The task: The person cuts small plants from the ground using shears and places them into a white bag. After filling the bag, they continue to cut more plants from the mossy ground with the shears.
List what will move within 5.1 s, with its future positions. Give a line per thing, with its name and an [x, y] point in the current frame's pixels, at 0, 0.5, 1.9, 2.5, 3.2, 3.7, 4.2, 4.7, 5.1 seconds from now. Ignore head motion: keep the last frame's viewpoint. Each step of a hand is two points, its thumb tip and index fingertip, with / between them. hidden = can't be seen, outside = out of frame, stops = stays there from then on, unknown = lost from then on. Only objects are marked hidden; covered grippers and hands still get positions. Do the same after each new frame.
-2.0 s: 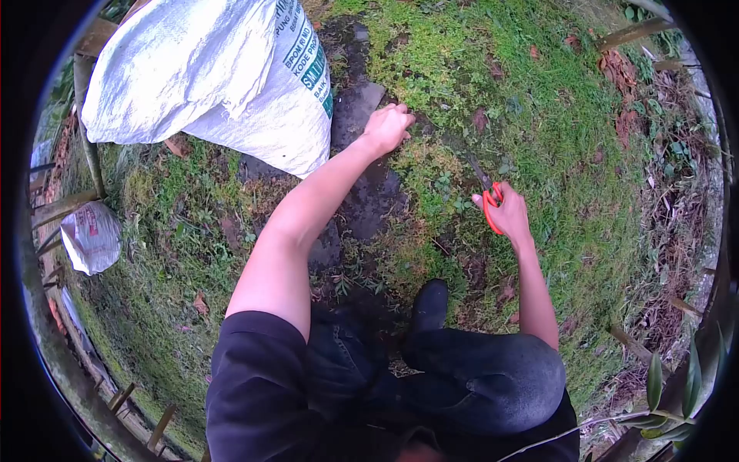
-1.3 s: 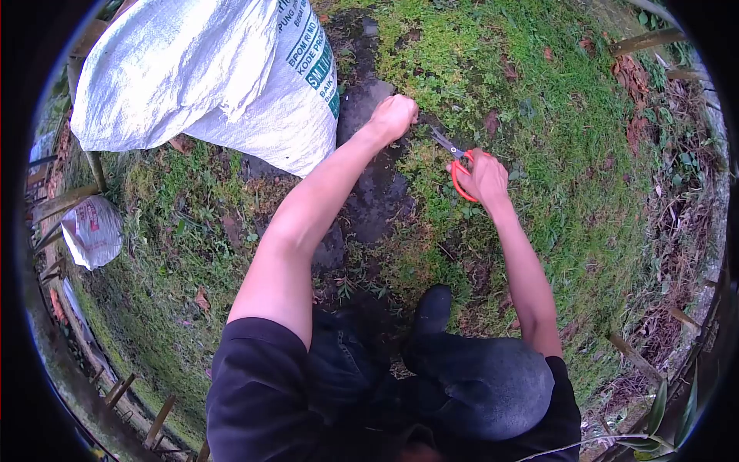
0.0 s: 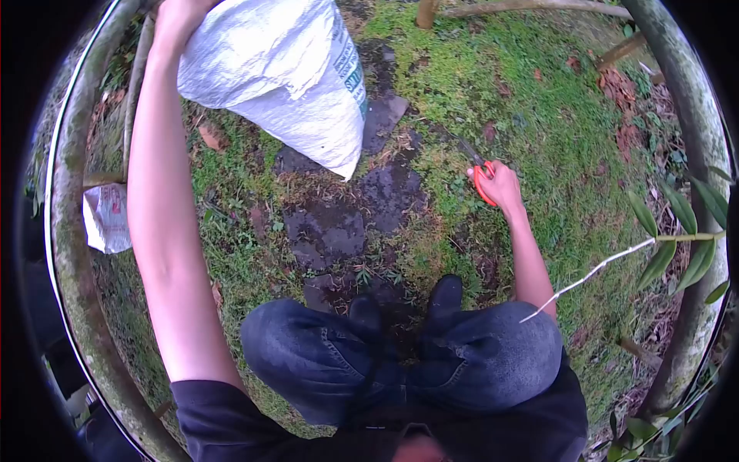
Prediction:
orange-handled shears: [479, 169] [523, 207] [510, 242] [502, 237] [499, 235] [495, 234] [486, 221] [473, 200] [480, 200]
left hand: outside outside [466, 201]/[470, 202] [461, 167]/[463, 167] [460, 180]/[460, 173] [459, 163]/[457, 159] [431, 87]/[432, 87] outside outside
right hand: [470, 171]/[492, 179] [515, 206]/[528, 221] [501, 238]/[507, 252] [494, 235]/[500, 244] [489, 233]/[499, 246] [483, 231]/[494, 243] [476, 219]/[487, 230] [460, 197]/[475, 207] [468, 198]/[483, 210]

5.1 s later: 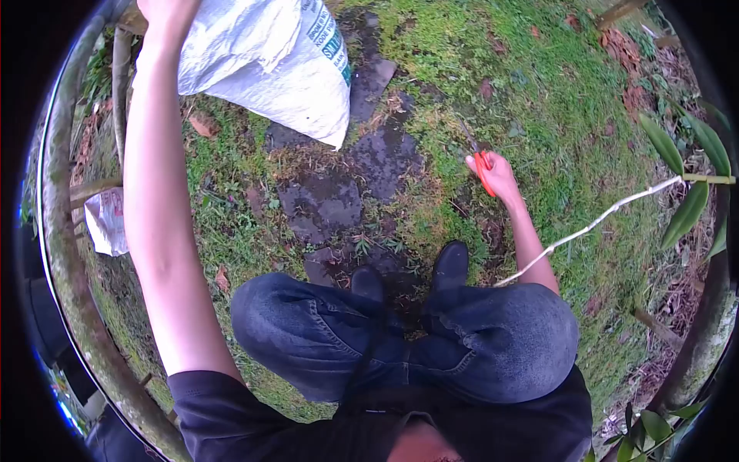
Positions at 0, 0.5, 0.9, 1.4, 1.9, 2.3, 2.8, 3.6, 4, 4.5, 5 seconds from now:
orange-handled shears: [479, 159] [491, 156] [486, 158] [486, 155] [481, 145] [483, 147] [483, 147] [484, 150] [485, 151] [480, 145] [472, 143]
left hand: outside [455, 150]/[450, 137] [451, 144]/[450, 141] [433, 108]/[431, 108] [406, 83]/[404, 83] [409, 82]/[408, 81] [393, 76]/[392, 76] [405, 87]/[404, 83] [398, 78]/[399, 77] [392, 61]/[389, 59] [398, 72]/[397, 67]
right hand: [466, 158]/[484, 170] [476, 157]/[487, 164] [473, 159]/[484, 164] [473, 157]/[483, 163] [467, 148]/[479, 153] [469, 149]/[481, 153] [470, 149]/[482, 155] [471, 153]/[483, 158] [472, 153]/[484, 158] [467, 148]/[479, 153] [459, 146]/[471, 151]

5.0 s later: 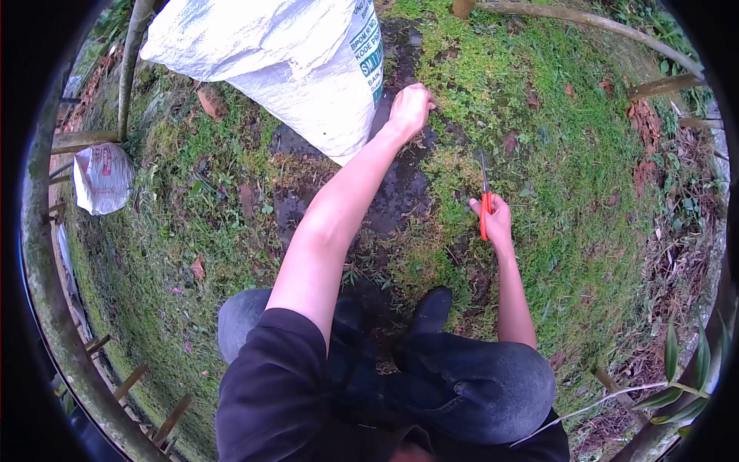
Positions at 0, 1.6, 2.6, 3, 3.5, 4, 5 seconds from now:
orange-handled shears: [485, 199] [481, 196] [487, 212] [492, 222] [504, 239] [493, 246] [485, 245]
left hand: [431, 106]/[431, 100] outside outside [456, 105]/[458, 87] [456, 169]/[445, 166] [445, 223]/[461, 207] [448, 166]/[441, 165]
right hand: [471, 199]/[481, 205] [465, 199]/[476, 204] [471, 213]/[484, 222] [477, 222]/[486, 230] [492, 237]/[500, 245] [481, 245]/[488, 253] [473, 244]/[481, 251]

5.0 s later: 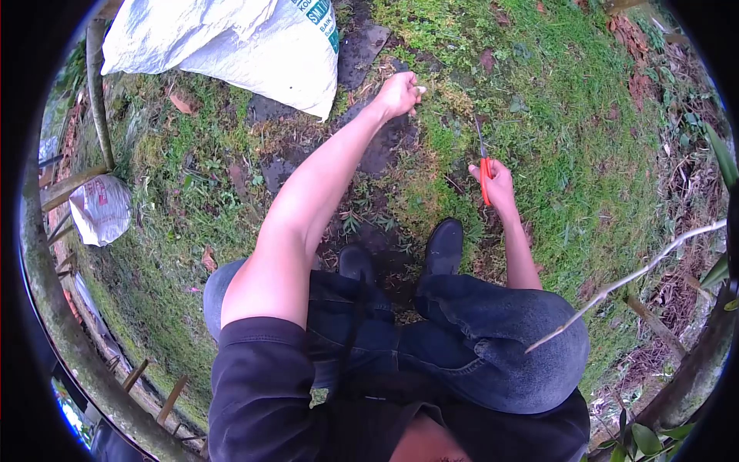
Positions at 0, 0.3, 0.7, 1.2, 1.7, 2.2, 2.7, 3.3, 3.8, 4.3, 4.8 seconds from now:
orange-handled shears: [484, 165] [483, 163] [461, 174] [475, 208] [479, 210] [477, 204] [445, 186] [401, 202] [384, 212] [420, 191] [421, 200]
bunch of small green weeds: hidden hidden hidden hidden [419, 196] [395, 153] [371, 181] [347, 213] [335, 202] [348, 189] [363, 193]
left hand: [424, 91]/[417, 92] [398, 100]/[408, 100] [383, 200]/[392, 181] [410, 210]/[424, 194] [414, 198]/[422, 193] [406, 155]/[399, 156] [341, 163]/[338, 168] [340, 219]/[341, 207] [335, 206]/[335, 192] [354, 201]/[347, 188] [358, 194]/[358, 186]
right hand: [470, 165]/[481, 172] [468, 166]/[478, 170] [448, 180]/[464, 184] [461, 220]/[484, 216] [466, 220]/[487, 218] [462, 214]/[484, 211] [433, 200]/[455, 194] [400, 219]/[412, 197] [389, 223]/[393, 201] [412, 204]/[433, 195] [415, 214]/[434, 203]

